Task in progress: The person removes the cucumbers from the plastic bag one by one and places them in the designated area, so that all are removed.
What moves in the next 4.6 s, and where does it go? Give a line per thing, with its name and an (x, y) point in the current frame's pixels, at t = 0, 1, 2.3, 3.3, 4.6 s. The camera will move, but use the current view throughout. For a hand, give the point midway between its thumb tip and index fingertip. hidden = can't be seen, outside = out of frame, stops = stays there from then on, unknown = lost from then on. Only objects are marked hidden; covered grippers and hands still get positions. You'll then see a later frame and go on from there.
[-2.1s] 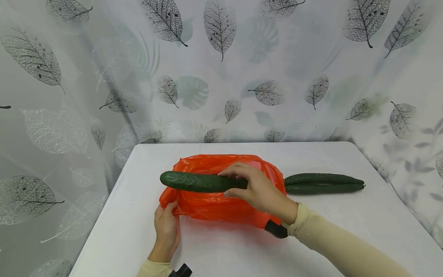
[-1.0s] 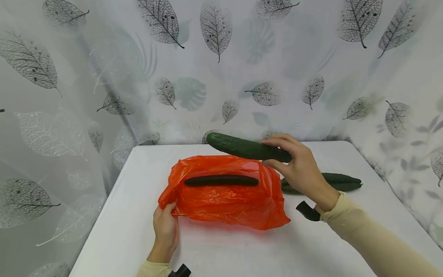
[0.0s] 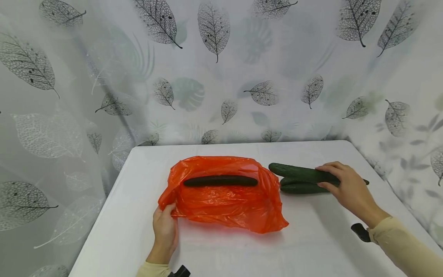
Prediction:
thick green cucumber: (306, 175) (322, 193) (321, 200) (325, 202) (325, 202)
right hand: (319, 178) (328, 195) (316, 190) (238, 181) (214, 183)

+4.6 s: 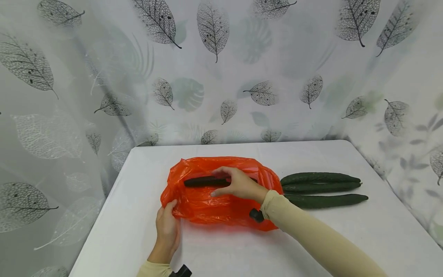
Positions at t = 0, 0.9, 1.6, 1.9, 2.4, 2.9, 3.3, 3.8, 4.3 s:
slim dark green cucumber: (219, 182) (222, 181) (222, 182) (223, 183) (221, 182) (216, 188) (212, 189) (227, 170) (251, 151)
left hand: (176, 196) (179, 194) (179, 193) (178, 193) (174, 191) (170, 190) (169, 190) (165, 191) (163, 192)
right hand: (213, 183) (220, 180) (226, 184) (227, 185) (230, 185) (226, 189) (222, 191) (235, 175) (260, 157)

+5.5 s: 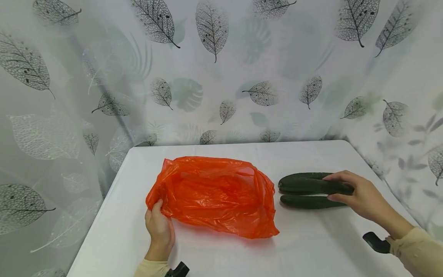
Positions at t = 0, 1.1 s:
slim dark green cucumber: (316, 186) (321, 215)
right hand: (327, 189) (334, 216)

